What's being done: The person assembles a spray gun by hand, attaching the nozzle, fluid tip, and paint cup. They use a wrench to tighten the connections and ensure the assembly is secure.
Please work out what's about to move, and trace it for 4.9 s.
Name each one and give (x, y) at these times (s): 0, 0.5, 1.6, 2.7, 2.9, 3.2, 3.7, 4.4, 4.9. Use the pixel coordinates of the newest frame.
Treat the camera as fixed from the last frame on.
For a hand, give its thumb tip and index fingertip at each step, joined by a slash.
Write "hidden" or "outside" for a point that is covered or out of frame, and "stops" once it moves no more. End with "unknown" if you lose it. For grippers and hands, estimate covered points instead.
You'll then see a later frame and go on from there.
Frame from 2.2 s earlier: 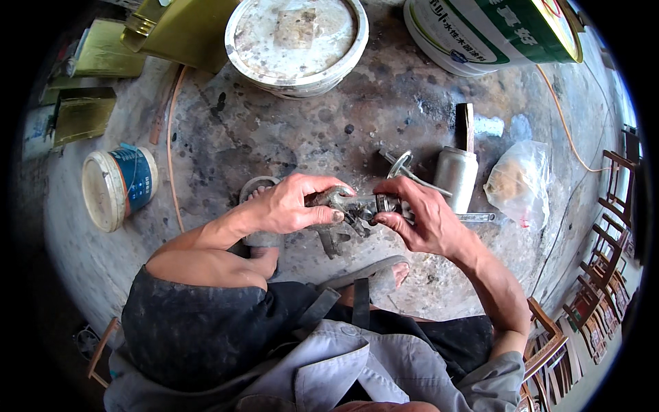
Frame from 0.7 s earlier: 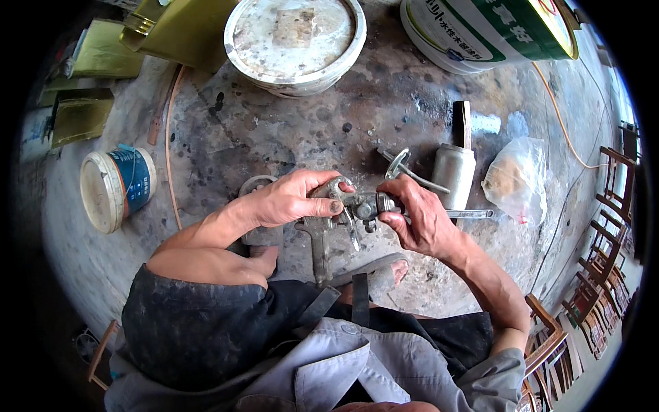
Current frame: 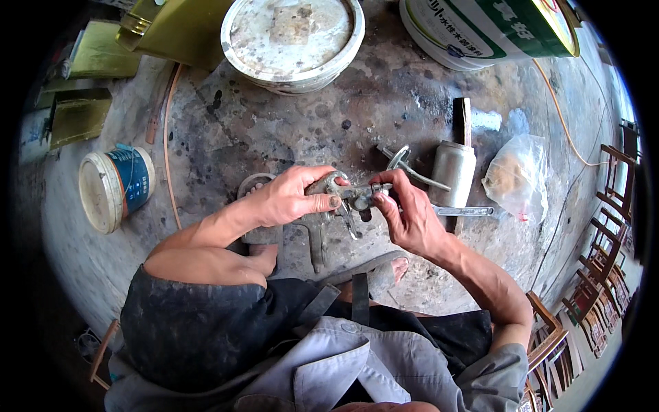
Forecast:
metal spray gun: (342, 198) (341, 212) (341, 206) (342, 207) (346, 191) (342, 179) (341, 202) (340, 196) (342, 206)
left hand: (338, 205)/(347, 190) (341, 209)/(353, 200) (339, 214)/(346, 196) (340, 214)/(346, 196) (340, 206)/(347, 181) (335, 191)/(340, 171) (336, 207)/(347, 191) (336, 207)/(342, 189) (339, 218)/(349, 199)
right hand: (373, 198)/(378, 186) (372, 233)/(379, 198) (369, 223)/(379, 192) (370, 224)/(380, 192) (372, 196)/(380, 190) (366, 190)/(374, 169) (381, 222)/(380, 186) (393, 188)/(384, 199) (372, 234)/(375, 196)

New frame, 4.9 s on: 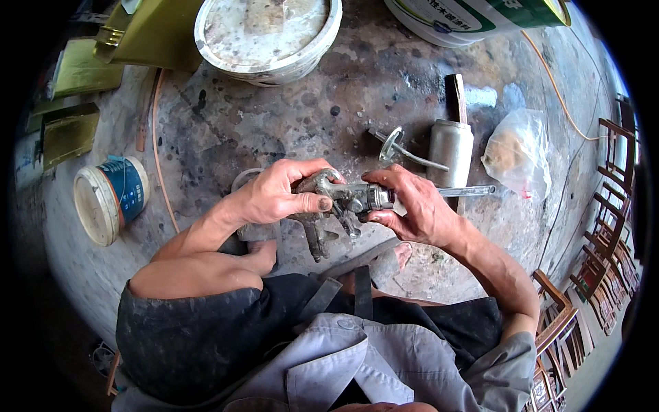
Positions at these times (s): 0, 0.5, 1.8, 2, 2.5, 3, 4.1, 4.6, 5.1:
metal spray gun: (335, 196) (333, 203) (337, 178) (335, 177) (331, 178) (296, 160) (279, 128) (279, 132) (298, 150)
metal cup lid with siphon tube: (392, 145) (392, 145) (392, 145) (392, 145) (392, 145) (392, 145) (392, 143) (387, 156) (414, 137)
left hand: (332, 208)/(342, 187) (329, 215)/(336, 193) (325, 191)/(331, 166) (328, 192)/(330, 166) (326, 195)/(329, 170) (291, 144)/(295, 134) (286, 189)/(287, 174) (287, 124)/(258, 100) (299, 139)/(291, 132)
right hand: (368, 223)/(369, 182) (360, 227)/(374, 197) (377, 174)/(379, 174) (376, 177)/(376, 177) (377, 155)/(377, 180) (393, 197)/(383, 200) (397, 164)/(397, 150) (389, 168)/(388, 157) (414, 155)/(409, 136)

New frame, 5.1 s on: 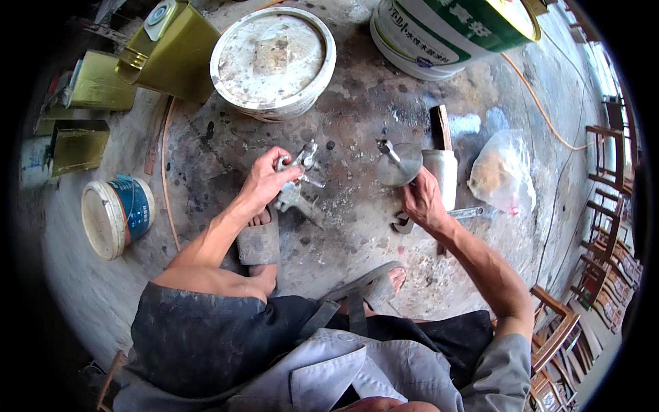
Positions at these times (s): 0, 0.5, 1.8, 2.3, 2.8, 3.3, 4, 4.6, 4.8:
metal spray gun: (297, 181) (284, 176) (277, 170) (277, 170) (277, 170) (277, 170) (277, 170) (285, 175) (289, 176)
metal cup lid with siphon tube: (399, 165) (401, 147) (329, 178) (338, 183) (332, 178) (334, 184) (346, 157) (360, 159) (364, 162)
left hand: (297, 171)/(290, 165) (274, 161)/(265, 144) (324, 192)/(331, 195) (325, 197)/(328, 192) (320, 194)/(335, 197) (323, 199)/(333, 207) (317, 184)/(316, 172) (289, 171)/(277, 146) (295, 170)/(284, 154)
right hand: (401, 182)/(396, 165) (414, 152)/(409, 145) (390, 168)/(386, 168) (346, 182)/(351, 187) (357, 175)/(352, 176) (348, 186)/(351, 184) (360, 157)/(357, 140) (376, 147)/(356, 150) (378, 152)/(357, 155)

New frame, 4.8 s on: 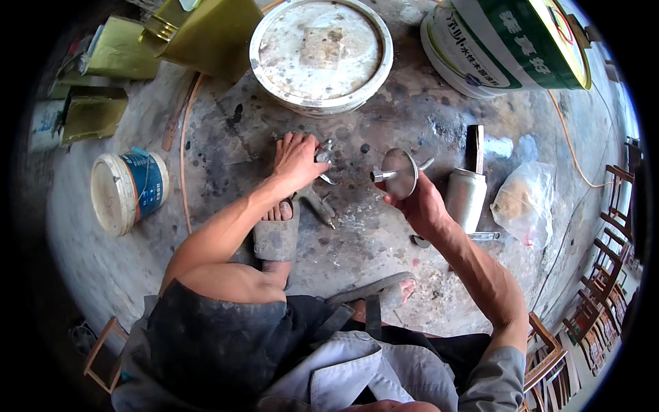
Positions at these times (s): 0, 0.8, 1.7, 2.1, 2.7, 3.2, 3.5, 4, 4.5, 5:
metal spray gun: (317, 173) (328, 194) (322, 202) (323, 203) (319, 198) (320, 205) (323, 199) (326, 201) (328, 204) (329, 205)
metal cup lid with siphon tube: (398, 173) (387, 181) (366, 190) (359, 187) (354, 163) (348, 220) (350, 214) (353, 219) stops
left hand: (323, 166)/(314, 148) (331, 180)/(330, 161) (335, 193)/(332, 179) (329, 199)/(323, 187) (325, 192)/(321, 179) (327, 197)/(327, 179) (331, 203)/(331, 186) (332, 205)/(330, 190) (333, 210)/(333, 196) (334, 213)/(336, 196)
right hand: (413, 164)/(391, 162) (402, 179)/(385, 173) (373, 189)/(358, 190) (384, 199)/(384, 204) (355, 164)/(354, 155) (350, 198)/(339, 173) (349, 202)/(347, 186) (350, 211)/(347, 188) (352, 217)/(353, 199) (353, 221)/(358, 204)

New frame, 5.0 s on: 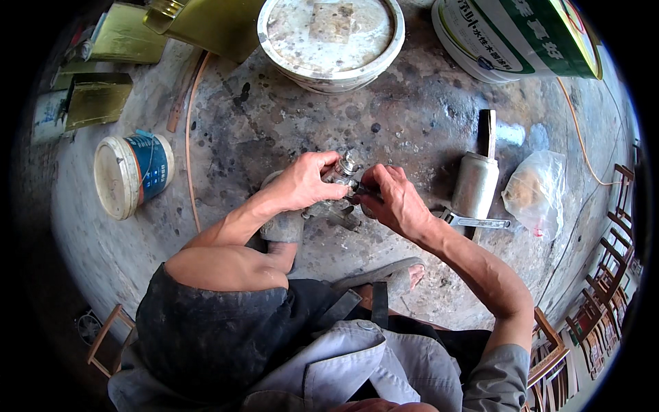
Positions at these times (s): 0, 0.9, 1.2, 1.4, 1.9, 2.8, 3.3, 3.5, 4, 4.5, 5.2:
metal spray gun: (339, 183) (343, 185) (328, 195) (323, 195) (326, 198) (335, 191) (331, 213) stops
metal cup lid with siphon tube: (367, 201) (364, 194) (351, 202) (345, 205) (346, 205) (359, 212) (363, 222) stops
left hand: (344, 192)/(347, 175) (339, 197)/(337, 181) (336, 199)/(335, 186) (331, 201)/(330, 189) (333, 201)/(335, 189) (338, 198)/(338, 185) (343, 203)/(346, 193) stops
right hand: (363, 201)/(369, 183) (358, 209)/(359, 177) (353, 208)/(355, 193) (346, 208)/(346, 192) (349, 209)/(352, 193) (359, 213)/(351, 184) (358, 213)/(357, 190) (357, 216)/(357, 190) (357, 218)/(357, 196) (355, 217)/(357, 199) (355, 214)/(355, 194)

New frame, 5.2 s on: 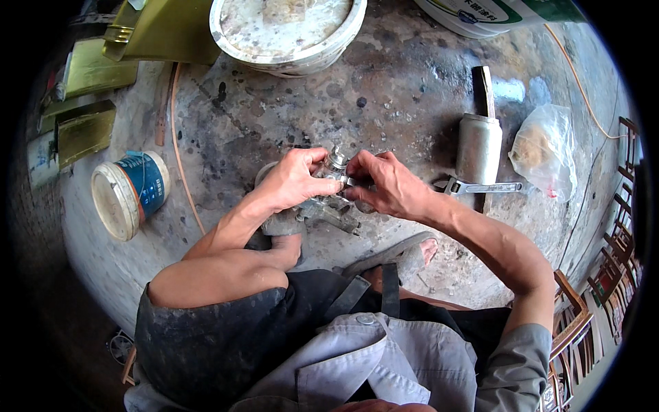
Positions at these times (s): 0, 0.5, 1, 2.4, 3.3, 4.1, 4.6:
metal spray gun: (325, 198) (326, 200) (325, 201) (319, 187) (321, 197) (329, 177) (325, 181)
metal cup lid with siphon tube: (364, 203) (367, 204) (369, 206) (374, 176) (368, 200) (374, 202) (376, 187)
left hand: (337, 186)/(339, 175) (336, 187)/(337, 177) (338, 189)/(341, 180) (330, 174)/(334, 160) (332, 185)/(335, 172) (337, 189)/(341, 168) (330, 190)/(334, 170)
right hand: (353, 193)/(350, 172) (354, 194)/(351, 180) (353, 199)/(355, 184) (371, 203)/(377, 156) (352, 189)/(351, 177) (358, 193)/(357, 174) (375, 204)/(372, 162)

